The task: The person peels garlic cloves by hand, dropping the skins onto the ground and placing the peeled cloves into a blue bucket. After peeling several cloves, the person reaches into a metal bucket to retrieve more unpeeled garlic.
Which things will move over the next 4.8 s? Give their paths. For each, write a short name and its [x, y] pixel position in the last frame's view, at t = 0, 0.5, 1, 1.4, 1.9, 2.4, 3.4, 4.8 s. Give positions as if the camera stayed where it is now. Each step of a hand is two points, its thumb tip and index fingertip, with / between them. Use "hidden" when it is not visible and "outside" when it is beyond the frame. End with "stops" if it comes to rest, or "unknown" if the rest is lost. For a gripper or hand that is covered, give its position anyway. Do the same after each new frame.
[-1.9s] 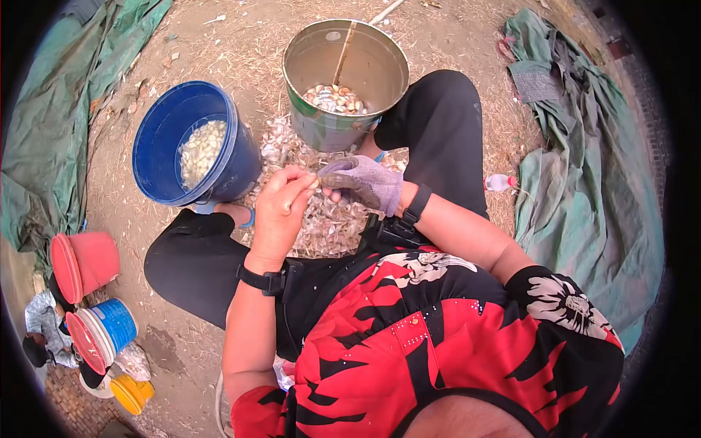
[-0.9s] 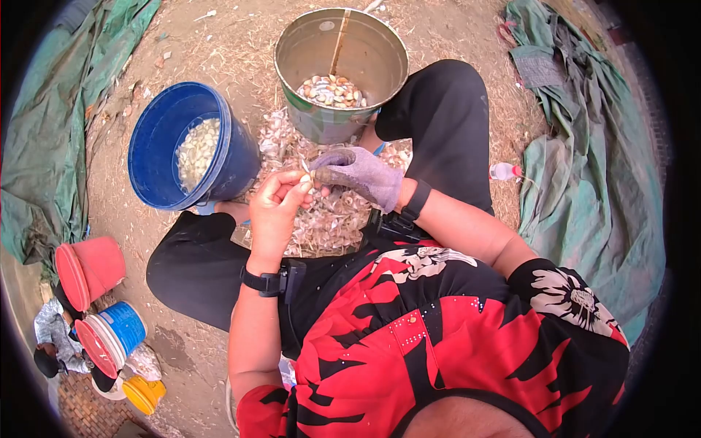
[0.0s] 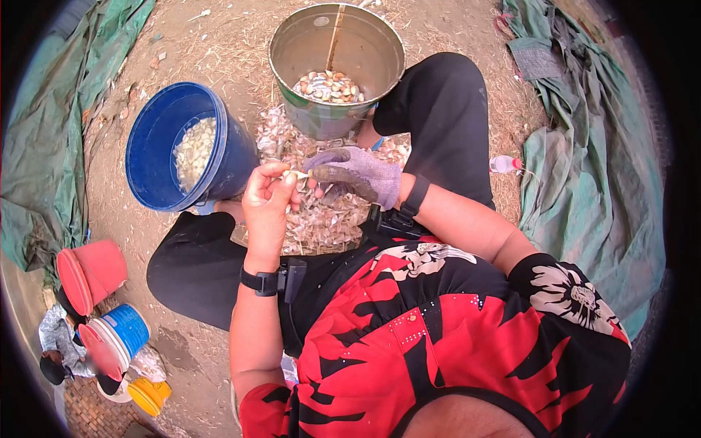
garlic clove: [294, 175] [301, 167] [197, 161] hidden hidden hidden hidden hidden
handful of unpeeled garlic cloves: hidden hidden hidden hidden hidden hidden [315, 69] [350, 177]
left hand: [290, 176]/[286, 168] [298, 170]/[307, 178] [187, 164]/[198, 154] [179, 136]/[171, 125] [282, 123]/[284, 110] [275, 131]/[275, 120] [276, 134]/[277, 121] [322, 186]/[312, 172]
right hand: [317, 168]/[306, 170] [315, 170]/[308, 169] [316, 199]/[315, 201] [332, 211]/[323, 202] [334, 161]/[320, 155] [312, 101]/[316, 100] [317, 81]/[299, 63] [325, 158]/[316, 175]

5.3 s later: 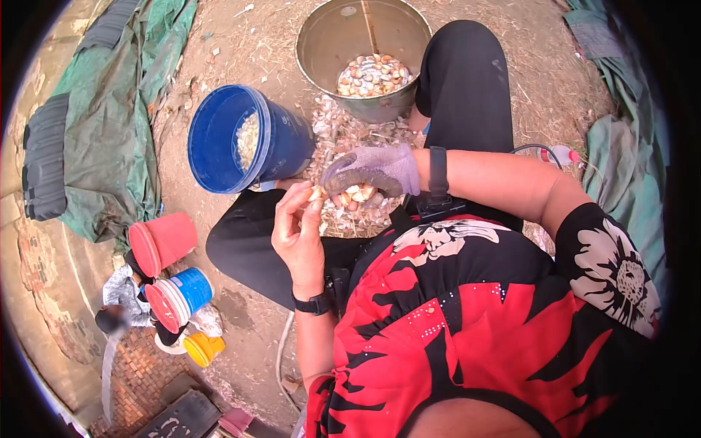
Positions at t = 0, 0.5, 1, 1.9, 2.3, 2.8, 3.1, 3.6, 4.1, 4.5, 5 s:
handful of unpeeled garlic cloves: [355, 196] [359, 197] [360, 193] [354, 193] [356, 195] [355, 198] [353, 199] [351, 193] [344, 180] [344, 177] [354, 190]
garlic clove: [315, 194] [325, 196] [330, 190] [320, 200] [327, 198] [301, 202] [315, 197] [317, 189] [320, 190] [320, 185] [314, 187]
left hand: [317, 204]/[308, 190] [325, 207]/[323, 197] [330, 201]/[330, 192] [322, 206]/[314, 198] [329, 204]/[325, 196] [294, 204]/[290, 193] [312, 201]/[307, 191] [312, 194]/[305, 182] [323, 195]/[313, 182] [321, 191]/[316, 173] [309, 195]/[307, 179]
right hand: [339, 187]/[335, 199] [341, 188]/[332, 194] [338, 180]/[335, 187] [332, 184]/[326, 188] [335, 189]/[330, 191] [333, 193]/[329, 197] [333, 189]/[329, 201] [331, 184]/[325, 188] [329, 192]/[335, 189] [333, 195]/[326, 190] [331, 182]/[321, 188]

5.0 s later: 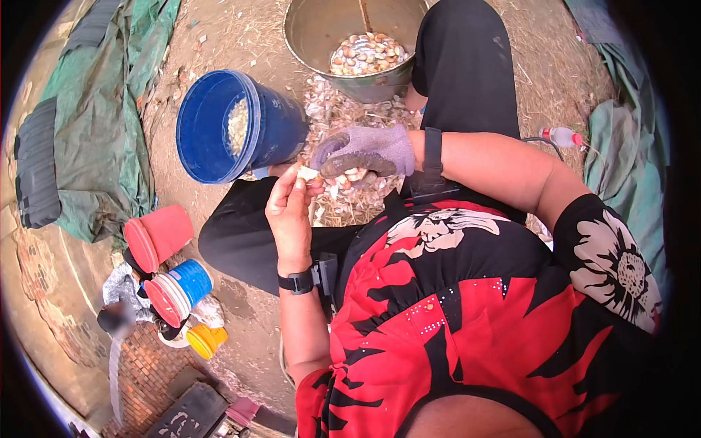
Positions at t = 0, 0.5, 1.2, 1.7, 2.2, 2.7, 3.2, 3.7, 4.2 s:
garlic clove: [308, 173] [308, 175] [312, 174] [305, 183] [318, 177] [294, 180] [311, 178] [313, 177] [294, 187]
left hand: [302, 183]/[300, 165] [313, 186]/[302, 170] [317, 184]/[303, 166] [305, 190]/[299, 175] [315, 186]/[313, 172] [292, 188]/[288, 170] [312, 185]/[310, 170] [304, 183]/[306, 166] [289, 190]/[289, 177]
right hand: [325, 168]/[315, 174] [323, 167]/[319, 175] [323, 163]/[322, 173] [324, 169]/[321, 170] [325, 169]/[321, 168] [325, 172]/[323, 174] [323, 167]/[319, 170] [321, 168]/[324, 176] [326, 157]/[329, 155]

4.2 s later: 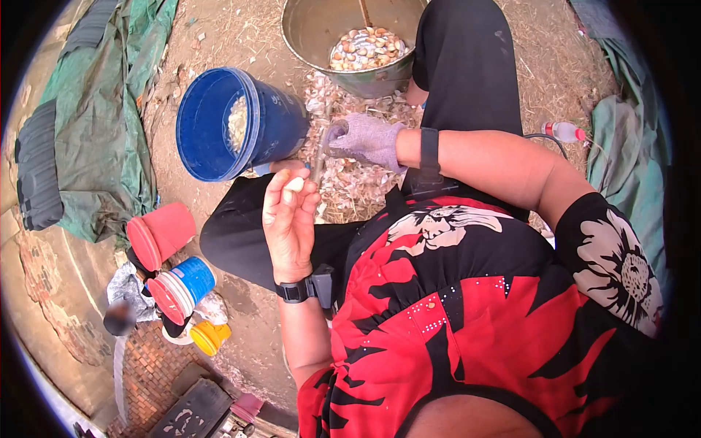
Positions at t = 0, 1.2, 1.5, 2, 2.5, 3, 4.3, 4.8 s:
garlic clove: [294, 185] [314, 186] [291, 176] hidden hidden hidden hidden hidden
garlic clove: hidden hidden hidden [333, 169] [308, 171] [307, 169] [312, 171] [302, 172]
left hand: [288, 189]/[288, 175] [328, 187]/[313, 180] [289, 182]/[293, 177] [329, 180]/[325, 168] [301, 177]/[304, 168] [303, 174]/[299, 161] [317, 179]/[310, 167] [303, 177]/[302, 166]
right hand: [326, 153]/[329, 152] [323, 171]/[318, 175] [316, 162]/[317, 169] [319, 150]/[321, 165] [316, 162]/[313, 166] [322, 168]/[319, 178] [323, 165]/[326, 174] [324, 163]/[323, 163]

